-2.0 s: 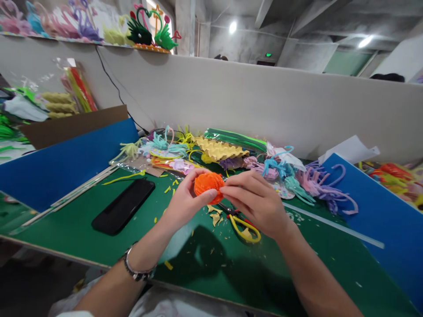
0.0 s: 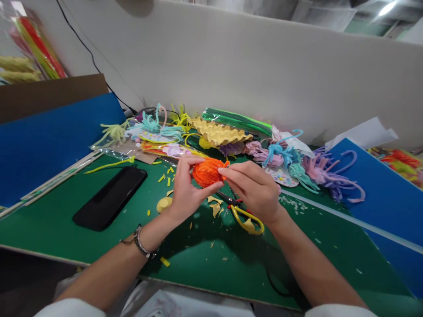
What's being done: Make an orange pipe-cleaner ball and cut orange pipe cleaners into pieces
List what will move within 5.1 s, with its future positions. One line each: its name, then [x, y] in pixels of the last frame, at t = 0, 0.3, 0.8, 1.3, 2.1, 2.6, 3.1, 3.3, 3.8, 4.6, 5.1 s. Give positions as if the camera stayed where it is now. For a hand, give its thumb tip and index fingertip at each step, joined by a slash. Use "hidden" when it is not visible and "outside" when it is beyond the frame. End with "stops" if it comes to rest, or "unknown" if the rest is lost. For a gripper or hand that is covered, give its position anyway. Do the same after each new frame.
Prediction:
orange pipe-cleaner ball: [208, 173] [209, 169] [207, 167] [210, 172] [209, 195] [213, 210] [220, 207] [219, 203] [210, 190] stops
left hand: [221, 182]/[204, 163] [223, 180]/[204, 162] [220, 174]/[206, 159] [217, 181]/[212, 172] [229, 213]/[205, 183] [234, 238]/[208, 202] [223, 219]/[220, 221] [220, 209]/[217, 211] [225, 208]/[208, 185] [223, 206]/[215, 192] [224, 206]/[213, 186]
right hand: [227, 180]/[216, 175] [228, 173]/[218, 167] [223, 167]/[218, 168] [222, 173]/[222, 171] [230, 206]/[226, 203] [237, 216]/[234, 220] [235, 203]/[237, 210] [229, 200]/[235, 209] [229, 199]/[222, 197] [229, 197]/[222, 193] [227, 202]/[224, 196]

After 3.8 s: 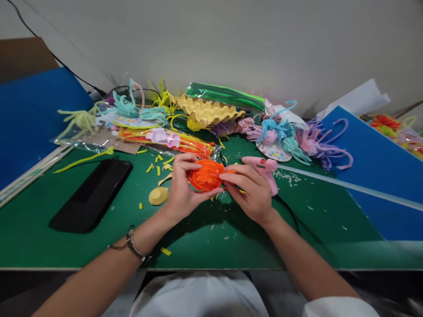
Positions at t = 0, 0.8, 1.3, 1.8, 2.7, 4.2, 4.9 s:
orange pipe-cleaner ball: [206, 175] [210, 178] [208, 175] [210, 177] [209, 181] [213, 180] [211, 177]
left hand: [224, 192]/[202, 169] [222, 190]/[211, 177] [222, 189]/[209, 170] [224, 187]/[207, 170] [222, 189]/[207, 174] [225, 191]/[214, 176] [223, 187]/[213, 179]
right hand: [228, 183]/[220, 181] [227, 180]/[220, 177] [225, 185]/[222, 179] [225, 186]/[221, 183] [219, 194]/[223, 188] [229, 178]/[231, 178] [226, 180]/[221, 176]

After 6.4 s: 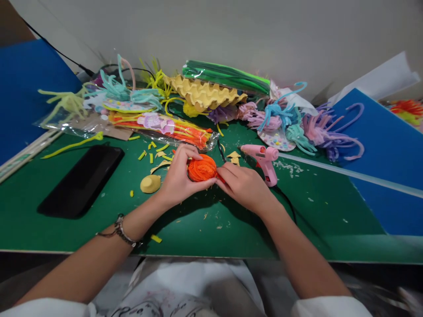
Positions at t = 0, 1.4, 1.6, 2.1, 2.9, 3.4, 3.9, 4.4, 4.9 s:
orange pipe-cleaner ball: [202, 168] [200, 166] [206, 169] [208, 180] [204, 176] [204, 175] [203, 178] stops
left hand: [214, 177]/[200, 161] [211, 172]/[198, 156] [213, 175]/[212, 159] [214, 175]/[214, 175] [209, 169]/[207, 172] [211, 170]/[212, 173] [211, 176]/[212, 176] [208, 180]/[211, 178] [205, 179]/[208, 179]
right hand: [215, 178]/[217, 177] [224, 170]/[221, 169] [224, 169]/[222, 175] [218, 169]/[221, 172] [213, 176]/[213, 177] [212, 174]/[213, 171] [214, 177]/[213, 180] [213, 181]/[212, 183] [212, 181]/[210, 182]

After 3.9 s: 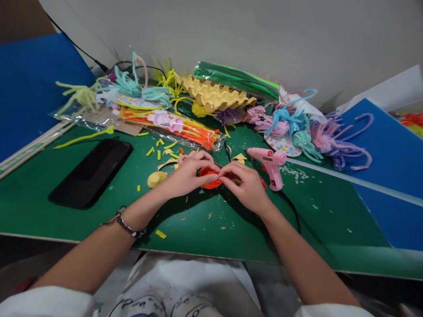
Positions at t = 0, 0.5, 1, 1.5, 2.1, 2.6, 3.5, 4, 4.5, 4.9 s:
left hand: [218, 176]/[219, 176] [215, 180]/[218, 179] [213, 179]/[215, 179] [216, 179]/[213, 180] [218, 184]/[215, 186] [216, 182]/[218, 176] [221, 182]/[226, 174] [219, 185]/[217, 149] [223, 192]/[216, 162] [224, 194]/[222, 165]
right hand: [221, 178]/[220, 180] [220, 182]/[220, 184] [219, 181]/[217, 182] [218, 183]/[219, 185] [220, 186]/[226, 194] [221, 184]/[220, 187] [223, 184]/[226, 189] [226, 178]/[223, 181] [228, 177]/[224, 177] [228, 179]/[229, 187]

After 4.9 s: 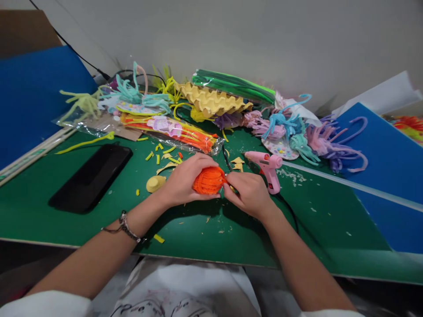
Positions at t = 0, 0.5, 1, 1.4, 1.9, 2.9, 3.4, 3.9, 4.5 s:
orange pipe-cleaner ball: [209, 180] [210, 184] [209, 178] [211, 184] [218, 188] [223, 200] stops
long orange pipe cleaner: hidden hidden hidden hidden hidden hidden hidden [226, 125] [373, 120]
left hand: [220, 197]/[218, 169] [220, 201]/[219, 170] [220, 199]/[213, 162] [221, 189]/[214, 179] [198, 166]/[199, 152] [199, 152]/[206, 138] [207, 159]/[211, 142] [206, 145]/[207, 135] [210, 138]/[208, 134]
right hand: [224, 182]/[226, 190] [226, 184]/[229, 196] [222, 189]/[220, 163] [208, 204]/[202, 174] [219, 203]/[203, 180] [205, 150]/[208, 143] [209, 147]/[212, 139] [251, 91]/[246, 109] unknown

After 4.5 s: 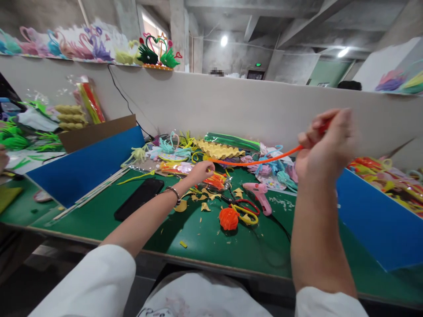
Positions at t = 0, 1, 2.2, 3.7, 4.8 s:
orange pipe-cleaner ball: [229, 219] [226, 196] [227, 192] [223, 191] [226, 197]
long orange pipe cleaner: [268, 161] [275, 264] [263, 262] [251, 250] [252, 246]
left hand: [217, 172]/[216, 170] [234, 204]/[233, 194] [227, 196]/[228, 184] [225, 189]/[228, 180] [229, 200]/[235, 191]
right hand: [350, 109]/[323, 120] [246, 197]/[245, 199] [238, 197]/[237, 198] [232, 195]/[232, 202] [226, 193]/[230, 190]

